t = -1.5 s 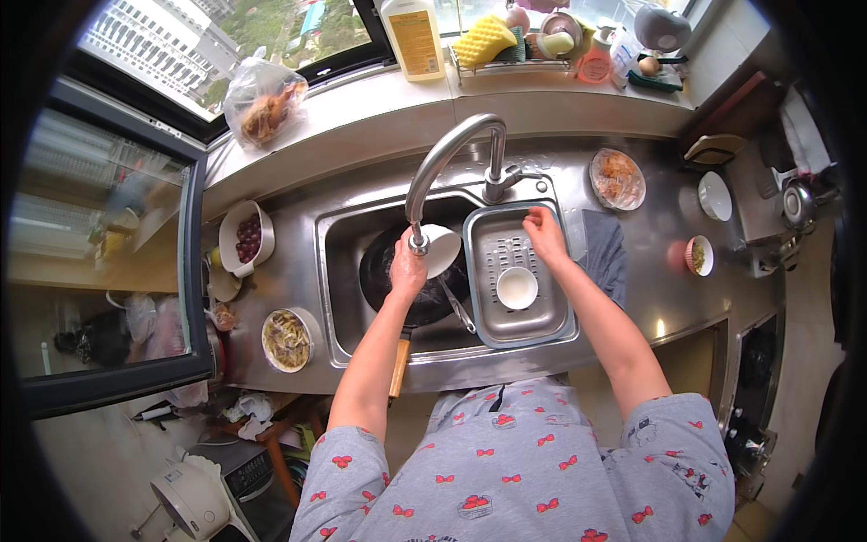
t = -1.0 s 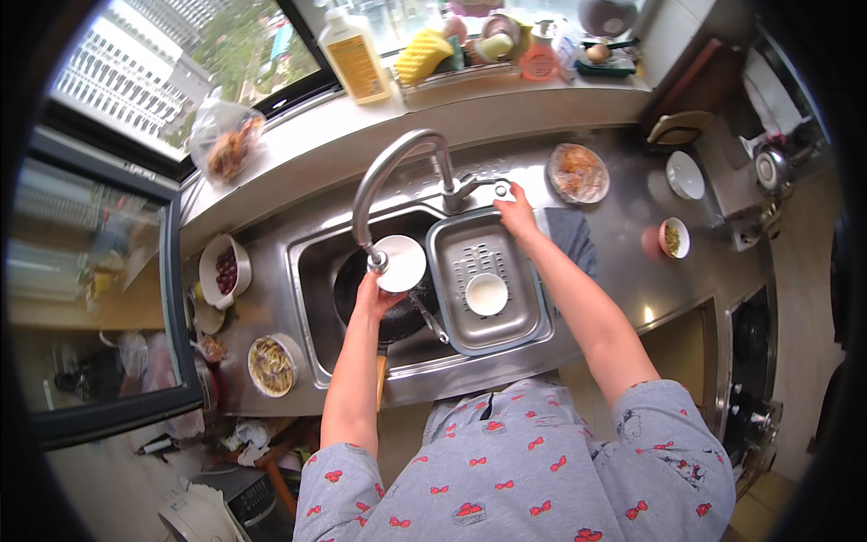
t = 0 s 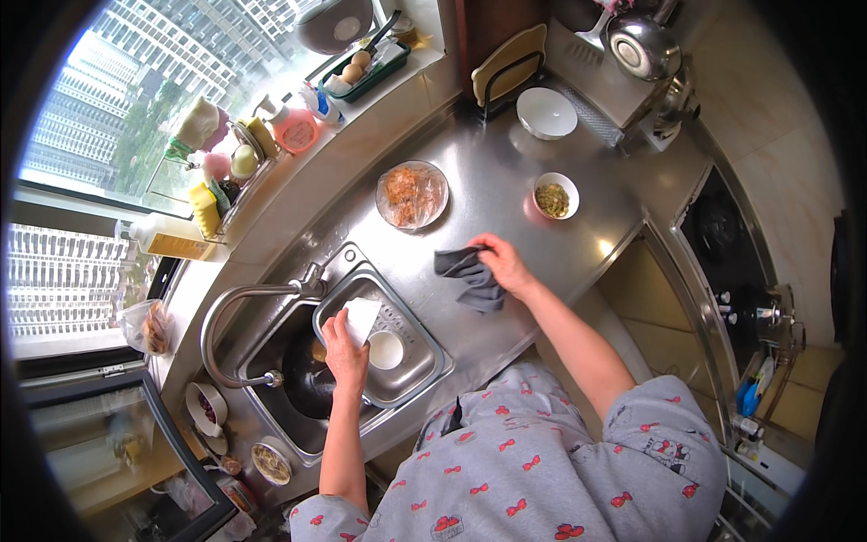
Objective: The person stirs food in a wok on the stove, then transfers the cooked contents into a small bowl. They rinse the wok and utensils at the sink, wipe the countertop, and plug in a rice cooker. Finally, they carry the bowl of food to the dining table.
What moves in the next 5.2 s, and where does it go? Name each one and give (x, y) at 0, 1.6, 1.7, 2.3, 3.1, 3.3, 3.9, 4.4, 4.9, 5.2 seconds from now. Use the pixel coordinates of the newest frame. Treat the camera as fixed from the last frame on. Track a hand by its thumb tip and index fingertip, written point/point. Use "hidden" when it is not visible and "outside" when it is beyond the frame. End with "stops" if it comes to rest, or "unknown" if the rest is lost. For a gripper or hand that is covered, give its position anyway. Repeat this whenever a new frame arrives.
white ceramic bowl: (362, 320) (391, 318) (392, 319) (413, 316) (416, 307) (414, 313) (372, 346) (369, 357) (363, 365) (369, 371)
dark gray dishcloth: (470, 275) (486, 290) (496, 288) (586, 145) (594, 223) (526, 245) (436, 277) (523, 309) (395, 294) (454, 268)
left hand: (362, 345)/(344, 312) (396, 339)/(365, 315) (397, 337)/(367, 313) (416, 338)/(390, 311) (421, 325)/(390, 301) (419, 332)/(388, 310) (379, 363)/(345, 350) (374, 371)/(345, 356) (368, 380)/(338, 365) (374, 384)/(346, 370)
right hand: (481, 256)/(471, 248) (483, 316)/(467, 306) (491, 317)/(475, 308) (588, 133)/(583, 126) (584, 252)/(580, 228) (526, 279)/(516, 256) (445, 303)/(429, 297) (534, 323)/(523, 296) (397, 281)/(396, 263) (460, 276)/(468, 247)

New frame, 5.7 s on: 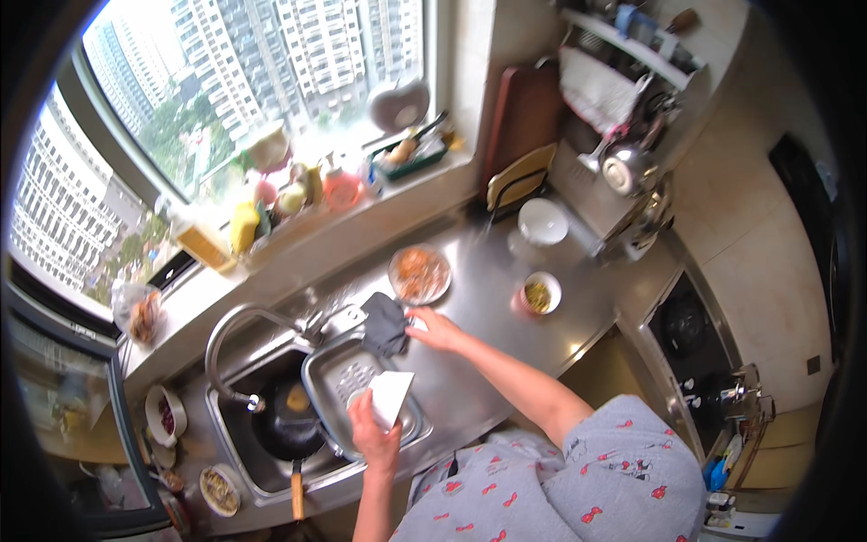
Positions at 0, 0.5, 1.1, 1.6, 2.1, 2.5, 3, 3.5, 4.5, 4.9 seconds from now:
white ceramic bowl: (390, 397) (441, 357) (435, 352) (424, 355) (408, 331) (379, 416) (349, 496) (416, 434) (462, 400) hidden
metal spoon: hidden hidden hidden hidden (621, 7) (497, 411) (406, 460) (430, 416) (472, 399) hidden
left hand: (394, 417)/(369, 389) (432, 376)/(406, 355) (425, 369)/(397, 355) (417, 373)/(387, 360) (400, 342)/(372, 331) (387, 420)/(346, 416) (350, 487)/(330, 483) (410, 438)/(393, 434) (381, 451)/(372, 436) outside
right hand: (413, 336)/(414, 316) (572, 143)/(565, 124) (617, 3)/outside outside outside (476, 377)/(469, 382) (424, 453)/(415, 455) (452, 416)/(438, 409) (422, 402)/(404, 391) outside/(308, 540)

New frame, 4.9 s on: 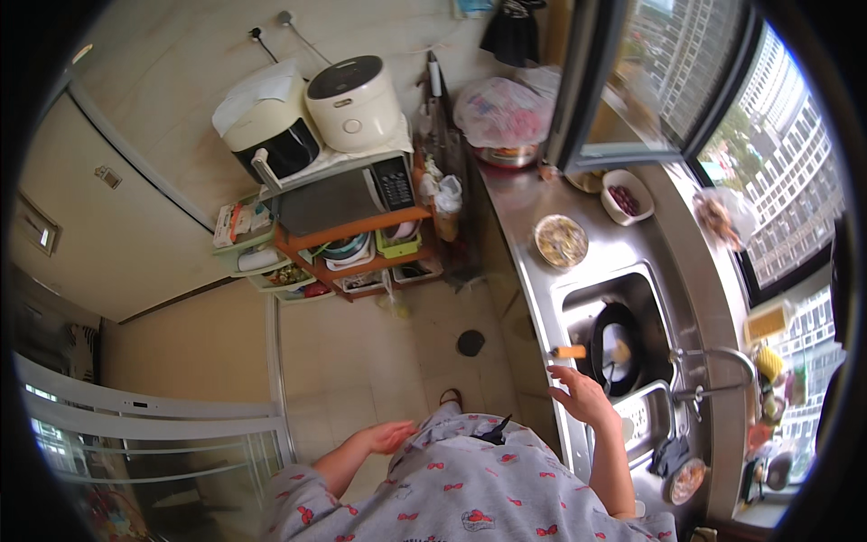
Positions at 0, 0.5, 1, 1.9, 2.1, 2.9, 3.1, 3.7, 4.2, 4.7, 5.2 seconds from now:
white power plug with cord: hidden (436, 15) (471, 21) (477, 22) (472, 19) outside (292, 3) (294, 9) stops
left hand: (407, 419)/(419, 431) (391, 385)/(394, 387) (366, 275)/(360, 271) (340, 246)/(337, 242) (338, 248)/(335, 245) (357, 264)/(354, 263) (352, 273)/(348, 275) (336, 270)/(333, 266) (335, 273)/(332, 266) (330, 262)/(327, 255) (390, 218)/(380, 230)
right hand: (552, 391)/(553, 370) (471, 116)/(476, 106) (471, 24)/(487, 23) (484, 30)/(493, 36) (479, 24)/(495, 26) (312, 6)/(318, 9) (288, 8)/(295, 11) (288, 15)/(302, 12) (295, 23)/(303, 20) (299, 27)/(307, 30) (415, 189)/(423, 205)

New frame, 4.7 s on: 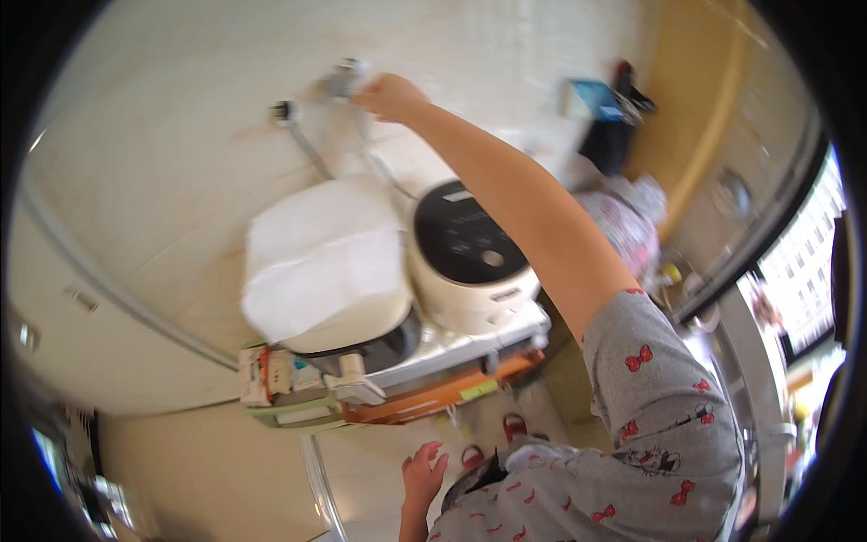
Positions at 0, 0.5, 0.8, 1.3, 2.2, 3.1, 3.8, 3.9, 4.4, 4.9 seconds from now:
dark gray dishcloth: hidden (739, 490) (739, 490) (729, 498) (702, 411) (605, 314) (599, 320) stops
microwave door: (427, 371) (427, 371) (427, 371) (427, 371) (427, 371) (427, 371) (431, 411) (422, 434) (383, 459) (387, 457)
left hand: (447, 456)/(438, 447) (534, 411)/(520, 424) (605, 406)/(606, 403) (710, 439)/(717, 412) (686, 403)/(688, 401) (529, 402)/(511, 388) (503, 410)/(487, 414) (494, 453)/(472, 456) (439, 518)/(423, 516) (451, 480)/(439, 472)
right hand: (357, 102)/(369, 110) (582, 389)/(584, 400) (666, 438)/(666, 437) (711, 515)/(716, 510) (704, 398)/(684, 393) (601, 314)/(613, 311) (534, 394)/(525, 386) (494, 391)/(487, 384) (542, 400)/(538, 401) (650, 395)/(640, 392)

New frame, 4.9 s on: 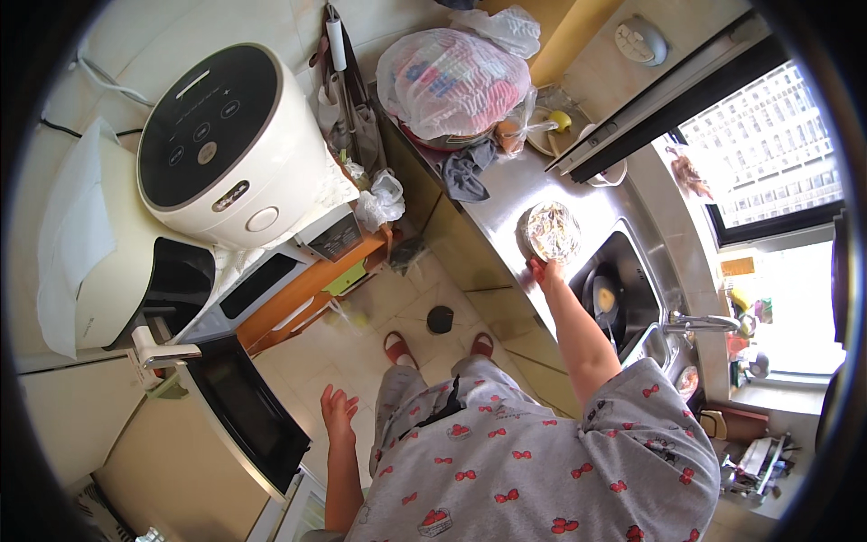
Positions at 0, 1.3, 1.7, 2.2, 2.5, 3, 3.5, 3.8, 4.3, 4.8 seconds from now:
microwave door: (244, 411) (244, 411) (261, 374) (271, 315) (253, 325) stops
plastic-wrapped bowl of food: (549, 233) (274, 276) hidden hidden hidden hidden hidden hidden hidden hidden
left hand: (342, 395)/(330, 387) (341, 448)/(322, 441) (359, 409)/(346, 399) (349, 324)/(346, 320) (256, 330)/(250, 310) unknown
right hand: (553, 257)/(541, 254) (274, 248)/(273, 254) (272, 281)/(272, 282) unknown

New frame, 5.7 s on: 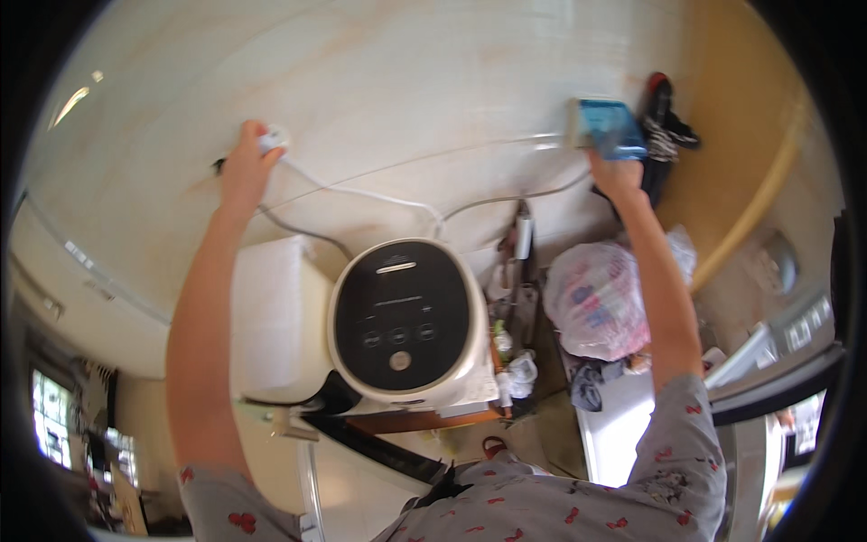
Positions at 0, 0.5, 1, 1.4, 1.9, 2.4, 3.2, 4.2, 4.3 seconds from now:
gray power plug with cord: (600, 157) (597, 155) (600, 154) (585, 149) (582, 153) hidden hidden hidden hidden
microwave door: (379, 451) (379, 451) (379, 451) (379, 451) (379, 451) (377, 414) (391, 405) hidden hidden
left hand: (281, 147)/(262, 134) (274, 142)/(254, 130) (273, 141)/(254, 127) (252, 152)/(238, 120) (407, 506)/(414, 484) (439, 444)/(446, 436) (461, 454)/(466, 446) outside outside
right hand: (590, 149)/(601, 134) (590, 151)/(608, 137) (592, 157)/(606, 147) (581, 149)/(595, 144) (570, 159)/(580, 157) (488, 416)/(505, 401) (472, 405)/(496, 396) outside outside

